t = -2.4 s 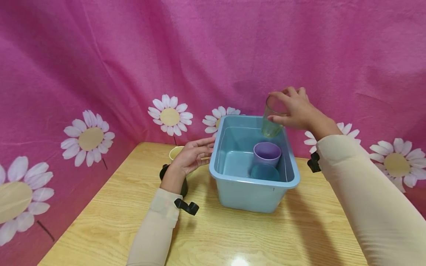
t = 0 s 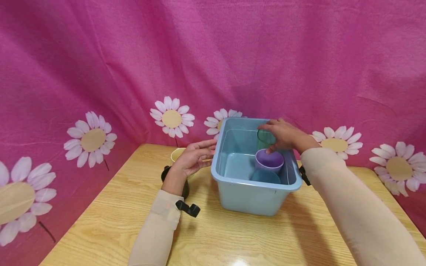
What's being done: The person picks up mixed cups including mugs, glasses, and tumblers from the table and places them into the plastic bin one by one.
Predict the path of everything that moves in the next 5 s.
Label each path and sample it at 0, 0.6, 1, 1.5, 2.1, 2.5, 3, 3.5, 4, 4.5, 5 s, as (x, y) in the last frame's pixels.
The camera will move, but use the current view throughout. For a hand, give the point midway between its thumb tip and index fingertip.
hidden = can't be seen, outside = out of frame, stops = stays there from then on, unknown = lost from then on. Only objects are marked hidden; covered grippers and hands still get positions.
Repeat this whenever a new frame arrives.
right hand: (262, 141) (262, 142) (261, 142) (261, 143) (261, 143) (261, 143) (261, 143) (262, 140) (267, 135) (279, 131) (287, 132)

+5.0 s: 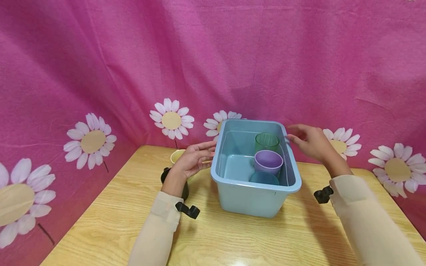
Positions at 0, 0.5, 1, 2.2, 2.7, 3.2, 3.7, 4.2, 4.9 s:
left hand: (218, 147) (218, 147) (218, 146) (218, 146) (212, 141) (206, 146) (201, 166) (193, 176) (185, 181)
right hand: (286, 133) (289, 137) (290, 144) (290, 150) stops

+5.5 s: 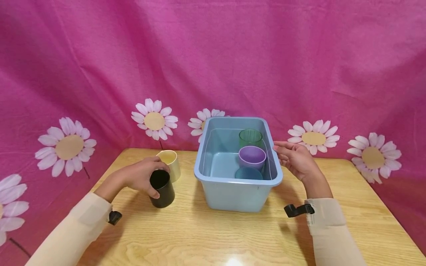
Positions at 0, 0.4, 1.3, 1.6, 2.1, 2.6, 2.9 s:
black mug: (162, 188) (163, 188) (164, 174) (164, 167) (166, 155) (173, 144) (178, 139)
left hand: (168, 183) (168, 181) (171, 168) (170, 163) (172, 151) (178, 140) (183, 137)

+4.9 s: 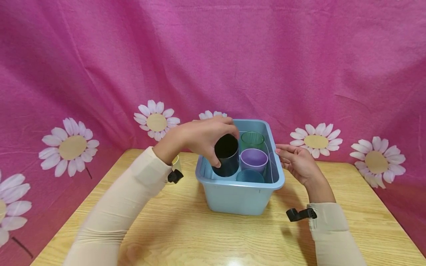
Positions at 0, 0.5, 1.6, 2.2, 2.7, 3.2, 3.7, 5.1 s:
black mug: (226, 155) (225, 160) (229, 169) (228, 173) (229, 174) (229, 176) (229, 176) (225, 174)
left hand: (231, 153) (231, 158) (233, 168) (232, 172) (232, 173) (233, 176) (233, 176) (227, 155)

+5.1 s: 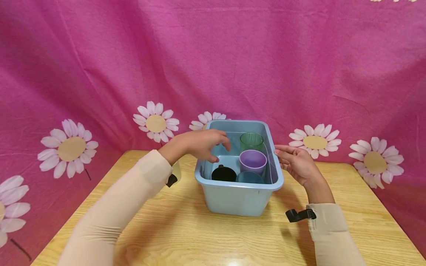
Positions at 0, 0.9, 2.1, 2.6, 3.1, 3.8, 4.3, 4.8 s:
pale yellow mug: (176, 171) (176, 171) (171, 169) (171, 169) (171, 170) (171, 169) (175, 163) (177, 157)
left hand: (226, 155) (192, 147) (178, 162) (176, 162) (175, 162) (176, 161) (178, 156) (179, 150)

